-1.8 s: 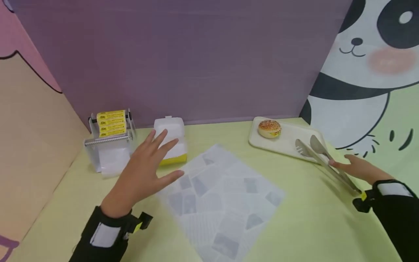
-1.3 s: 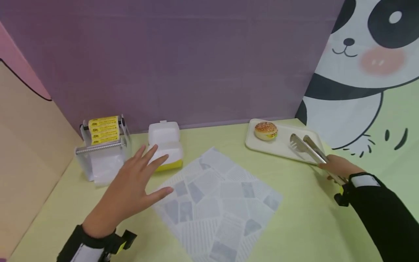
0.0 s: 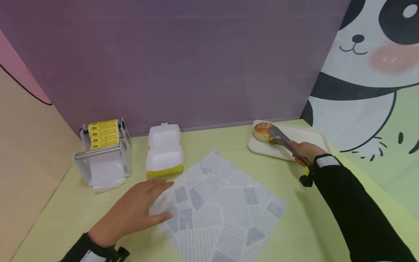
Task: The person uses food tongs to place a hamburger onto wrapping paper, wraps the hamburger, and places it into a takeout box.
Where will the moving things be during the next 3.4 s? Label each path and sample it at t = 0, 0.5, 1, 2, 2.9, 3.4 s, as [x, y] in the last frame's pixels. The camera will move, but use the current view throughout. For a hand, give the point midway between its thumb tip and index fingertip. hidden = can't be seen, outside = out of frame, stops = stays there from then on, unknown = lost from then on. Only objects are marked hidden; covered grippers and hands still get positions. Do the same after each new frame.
metal food tongs: [290, 146] [293, 147] [282, 161] [268, 200] [272, 195] [281, 172]
sesame bun hamburger: [263, 132] [266, 130] [237, 147] [217, 204] stops
right hand: [291, 150] [295, 152] [291, 171] [279, 206] [281, 198] [291, 179]

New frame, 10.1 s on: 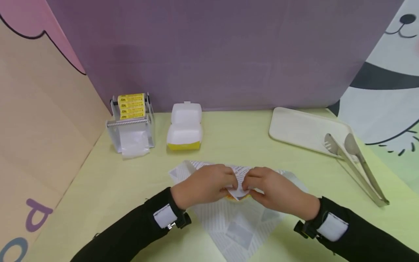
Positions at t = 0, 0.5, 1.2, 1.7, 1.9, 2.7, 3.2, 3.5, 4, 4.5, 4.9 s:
newsprint wrapping paper: [237, 206] [237, 202] [238, 199] [239, 201] [239, 202] [238, 197] [238, 195] [238, 195] [236, 194] [237, 197] [234, 198]
left hand: [234, 190] [242, 192] [244, 194] [244, 191] [244, 190] [243, 187] [241, 187] [241, 189] [244, 185] [242, 190] [239, 191]
right hand: [247, 191] [249, 199] [247, 215] [248, 250] [244, 255] [249, 233] [256, 220] [257, 212] [255, 192] [247, 189] [250, 193]

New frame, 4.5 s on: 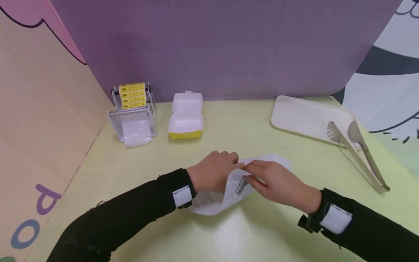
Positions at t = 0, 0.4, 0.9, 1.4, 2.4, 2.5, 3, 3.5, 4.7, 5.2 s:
left hand: [241, 178] [239, 179] [234, 159] [237, 164] [232, 173] [232, 173] [235, 176] [248, 177] [244, 169] [246, 164]
right hand: [245, 177] [249, 181] [246, 171] [241, 169] [237, 165] [237, 166] [242, 160] unknown

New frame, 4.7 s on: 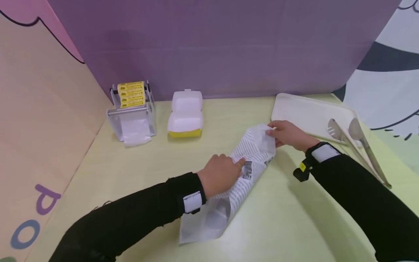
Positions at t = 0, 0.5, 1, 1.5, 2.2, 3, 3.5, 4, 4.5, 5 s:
left hand: [243, 168] [246, 162] [245, 159] [245, 160] [241, 161] [227, 156] [231, 151] [227, 149] [224, 152] [224, 155]
right hand: [266, 132] [255, 122] [244, 129] [239, 144] [243, 152] [242, 166] [241, 173] [240, 172] [237, 170] [242, 170]

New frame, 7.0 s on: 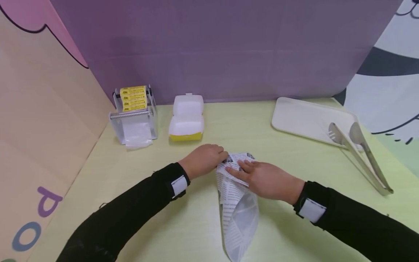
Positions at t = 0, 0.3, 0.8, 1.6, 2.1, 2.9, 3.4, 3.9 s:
left hand: [224, 160] [225, 161] [233, 167] [233, 168] [233, 167] [238, 175] [238, 182] [234, 182]
right hand: [238, 175] [235, 180] [234, 181] [244, 238] [239, 232] [250, 189] [249, 173] [244, 169]

